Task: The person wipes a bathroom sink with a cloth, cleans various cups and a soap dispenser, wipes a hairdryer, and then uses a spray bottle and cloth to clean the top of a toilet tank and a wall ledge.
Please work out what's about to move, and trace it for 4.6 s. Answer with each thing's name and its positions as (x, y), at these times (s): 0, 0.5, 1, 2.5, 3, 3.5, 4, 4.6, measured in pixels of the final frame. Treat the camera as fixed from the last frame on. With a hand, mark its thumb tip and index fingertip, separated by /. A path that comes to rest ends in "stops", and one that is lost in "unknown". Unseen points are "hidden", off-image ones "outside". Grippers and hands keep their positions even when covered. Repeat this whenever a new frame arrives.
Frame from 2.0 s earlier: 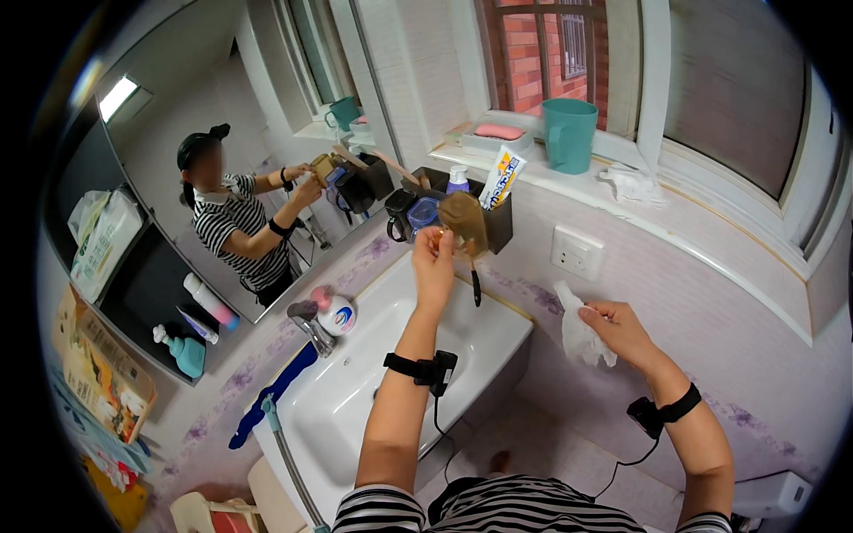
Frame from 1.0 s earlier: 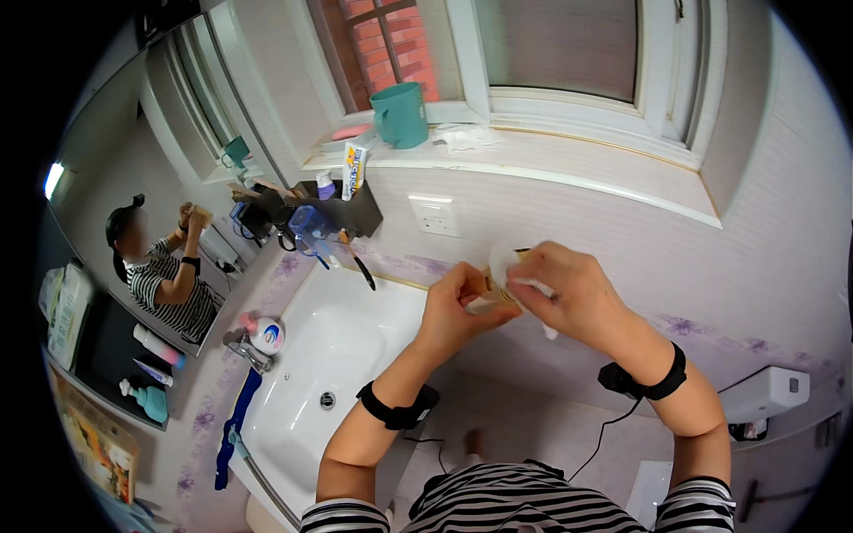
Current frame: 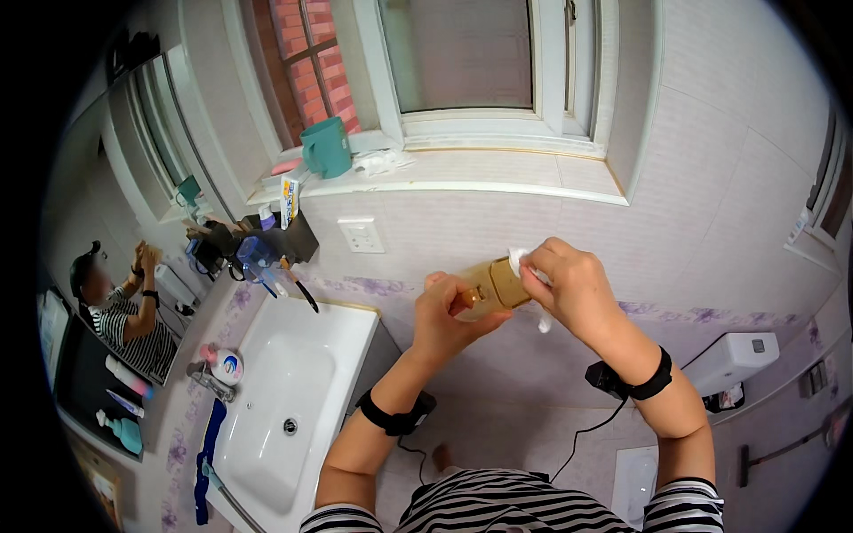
white cleaning wipe: (525, 265) (499, 226) (500, 275) (447, 358) (352, 378) (308, 334) (300, 260) (329, 271)
amber translucent cup: (490, 288) (499, 275) (465, 242) (429, 300) (305, 312) (242, 321) (270, 321) (299, 322)
left hand: (499, 312)/(462, 304) (488, 272)/(489, 272) (434, 245)/(452, 259) (403, 288)/(397, 305) (296, 310)/(291, 330) (229, 323)/(233, 339) (259, 320)/(261, 338) (278, 307)/(281, 312)
right hand: (531, 277)/(527, 269) (513, 263)/(510, 237) (510, 308)/(502, 299) (449, 281)/(409, 298) (346, 357)/(336, 364) (309, 310)/(299, 316) (303, 263)/(299, 255) (325, 278)/(319, 267)

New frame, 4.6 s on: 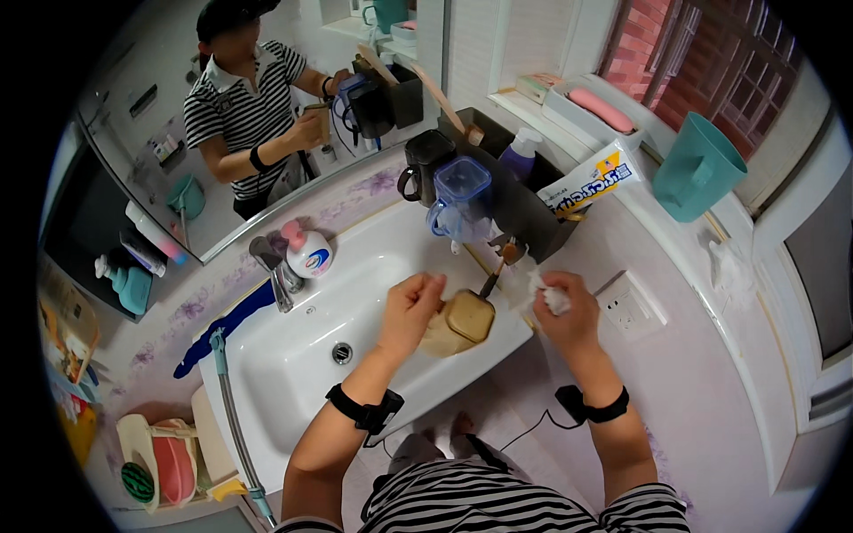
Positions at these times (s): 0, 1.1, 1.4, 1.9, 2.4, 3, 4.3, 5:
white cleaning wipe: (550, 296) (509, 275) (541, 274) (532, 275) (533, 256) (507, 258) (537, 292) (555, 305)
amber translucent cup: (460, 322) (459, 340) (456, 342) (454, 342) (460, 342) (459, 340) (437, 336) (464, 331)
orange and black toothbrush: (497, 270) (457, 276) (459, 275) (455, 276) (460, 277) (458, 275) (432, 272) (470, 257)
left hand: (445, 282)/(441, 282) (460, 293)/(470, 291) (461, 296)/(471, 291) (457, 294)/(466, 291) (462, 296)/(470, 292) (460, 293)/(467, 290) (435, 292)/(441, 286) (472, 278)/(480, 276)
right hand: (536, 295)/(543, 281) (540, 251)/(526, 230) (565, 271)/(549, 249) (558, 252)/(540, 232) (554, 254)/(538, 229) (533, 260)/(516, 236) (546, 280)/(535, 269) (570, 305)/(569, 287)

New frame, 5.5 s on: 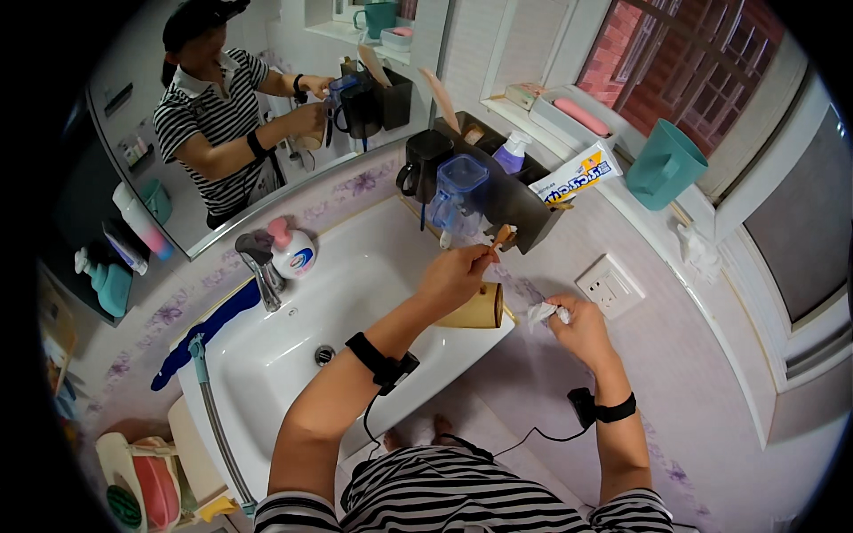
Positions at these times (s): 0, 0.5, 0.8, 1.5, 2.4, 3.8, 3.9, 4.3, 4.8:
white cleaning wipe: (546, 314) (546, 310) (544, 308) (547, 325) (550, 340) (513, 284) (501, 252) (438, 254) (415, 287)
amber translucent cup: (475, 306) (479, 308) (458, 309) (492, 245) (484, 321) (466, 325) stops
blue translucent cup: (460, 191) (460, 191) (460, 191) (460, 191) (460, 191) (405, 230) (409, 247) (398, 287) (371, 249)
orange and black toothbrush: (496, 245) (494, 255) (481, 262) stops
left hand: (490, 261)/(493, 263) (492, 265)/(489, 254) (464, 272)/(458, 262) (450, 234)/(442, 217) (468, 310)/(469, 306) (372, 240)/(372, 234) (379, 263)/(374, 254) (390, 291)/(378, 282) (369, 249)/(380, 249)
right hand: (557, 316)/(554, 303) (553, 312)/(549, 298) (551, 309)/(546, 294) (551, 326)/(544, 314) (559, 339)/(554, 331) (518, 294)/(511, 271) (501, 270)/(499, 242) (439, 268)/(439, 255) (436, 293)/(416, 268)

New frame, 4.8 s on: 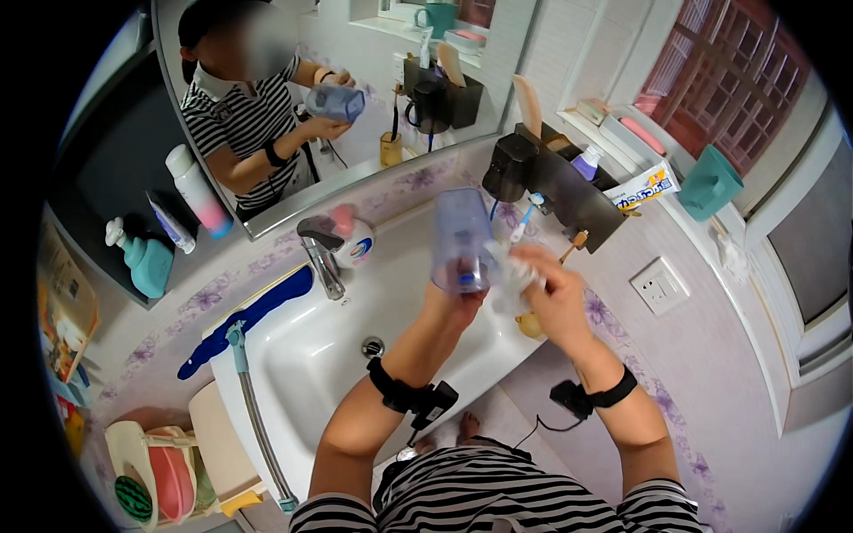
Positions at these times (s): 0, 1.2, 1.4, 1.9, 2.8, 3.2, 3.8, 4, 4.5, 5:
white cleaning wipe: (512, 277) (537, 299) (546, 275) (547, 312) (601, 196) (562, 212) (562, 217) (557, 204) (554, 205) (549, 214)
blue translucent cup: (462, 240) (484, 260) (487, 254) (480, 277) (513, 267) (500, 308) (492, 311) (492, 314) (498, 316) (500, 315)
light blue toothbrush: (525, 219) (525, 219) (525, 219) (525, 219) (519, 206) (503, 246) (490, 252) (492, 254) (497, 257) (500, 257)
left hand: (456, 240)/(466, 241) (457, 255)/(467, 246) (472, 260)/(475, 249) (464, 238)/(478, 241) (518, 223)/(522, 225) (505, 260)/(510, 264) (495, 266)/(501, 268) (496, 267)/(502, 270) (501, 271)/(506, 273) (503, 271)/(507, 274)
right hand: (530, 284)/(516, 260) (551, 306)/(532, 286) (550, 290)/(539, 264) (559, 316)/(549, 298) (613, 200)/(610, 184) (563, 203)/(566, 200) (573, 204)/(573, 204) (573, 197)/(563, 194) (570, 200)/(553, 203) (565, 199)/(549, 201)

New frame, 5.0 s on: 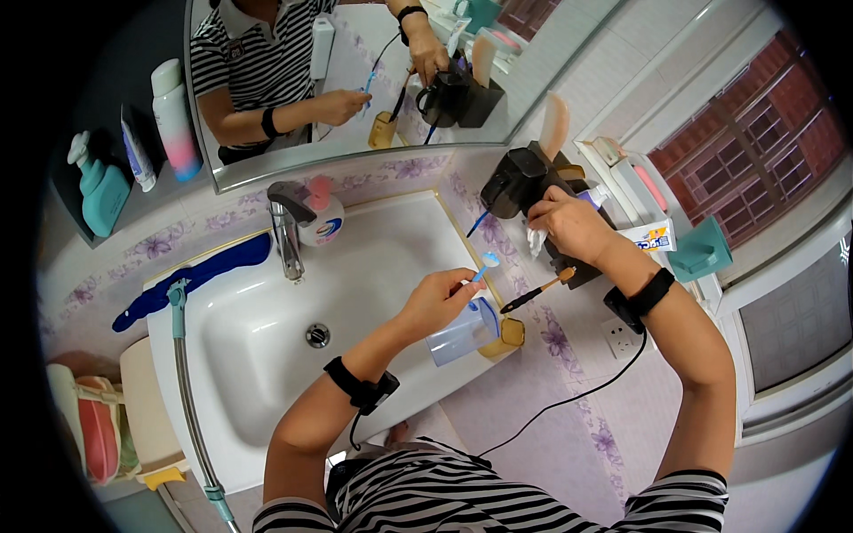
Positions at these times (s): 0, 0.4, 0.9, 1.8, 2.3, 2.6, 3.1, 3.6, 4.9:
white cleaning wipe: (536, 239) (531, 232) (541, 233) (546, 249) (495, 326) (498, 254) (495, 243) (494, 243) (481, 288)
blue translucent cup: (462, 332) (460, 331) (458, 331) (461, 333) (435, 324) (417, 322) (414, 334) (425, 339) (435, 331)
light blue toothbrush: (481, 273) (479, 273) (476, 272) (479, 275) (440, 266) (426, 263) (432, 274) (452, 281) (466, 265)
left hand: (476, 286)/(479, 291) (475, 286)/(477, 290) (474, 286)/(477, 291) (475, 287)/(477, 292) (438, 280)/(444, 280) (417, 275)/(421, 279) (414, 284)/(418, 288) (427, 288)/(429, 293) (433, 275)/(439, 281)
right hand: (556, 228)/(539, 225) (550, 225)/(534, 220) (557, 227)/(536, 223) (561, 237)/(560, 235) (500, 301)/(494, 292) (525, 247)/(517, 244) (535, 237)/(527, 229) (526, 239)/(518, 233) (475, 294)/(470, 284)

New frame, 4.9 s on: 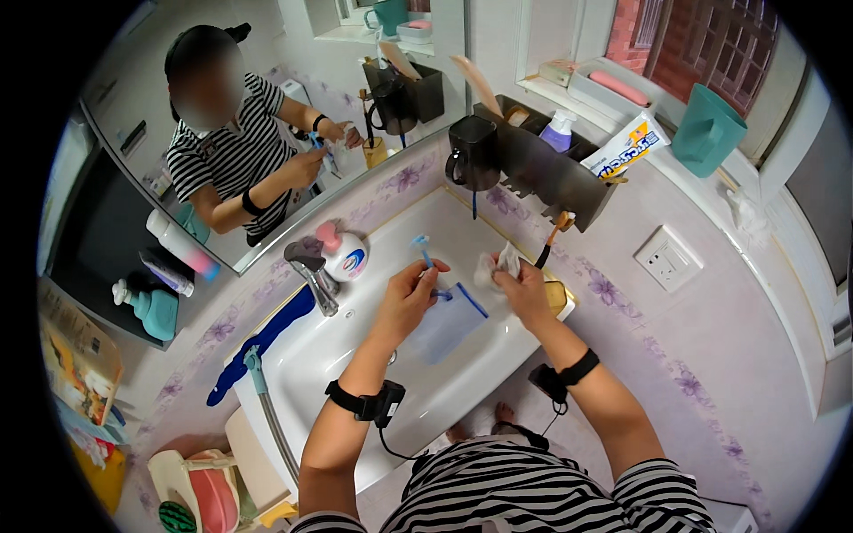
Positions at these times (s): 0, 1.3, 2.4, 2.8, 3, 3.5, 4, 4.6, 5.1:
white cleaning wipe: (500, 264) (539, 356) (562, 344) (557, 347) (554, 350) (551, 352) (537, 344) (537, 248) (486, 141)
blue translucent cup: (449, 322) (452, 302) (508, 263) stops
black translucent cup: (473, 152) (473, 152) (473, 152) (473, 152) (473, 152) (458, 125) (426, 181) (431, 164) (393, 202)
light blue toothbrush: (426, 257) (484, 316) (559, 308) (553, 311) hidden hidden hidden hidden hidden
dark blue toothbrush: (475, 204) (475, 204) (475, 204) (475, 204) (475, 204) (475, 204) (475, 204) (460, 167) (420, 201)
left hand: (435, 271)/(447, 273) (424, 292)/(426, 295) (475, 269)/(483, 274) (475, 267)/(482, 277) (456, 237)/(449, 240) (444, 151)/(438, 150) (464, 206)/(453, 197) (463, 186)/(453, 186) (432, 220)/(424, 225)
right hand: (495, 271)/(489, 264) (522, 348)/(518, 349) (551, 316)/(540, 315) (548, 318)/(537, 318) (549, 323)/(539, 322) (541, 320)/(532, 319) (534, 321)/(522, 309) (529, 249)/(522, 224) (492, 142)/(485, 139)

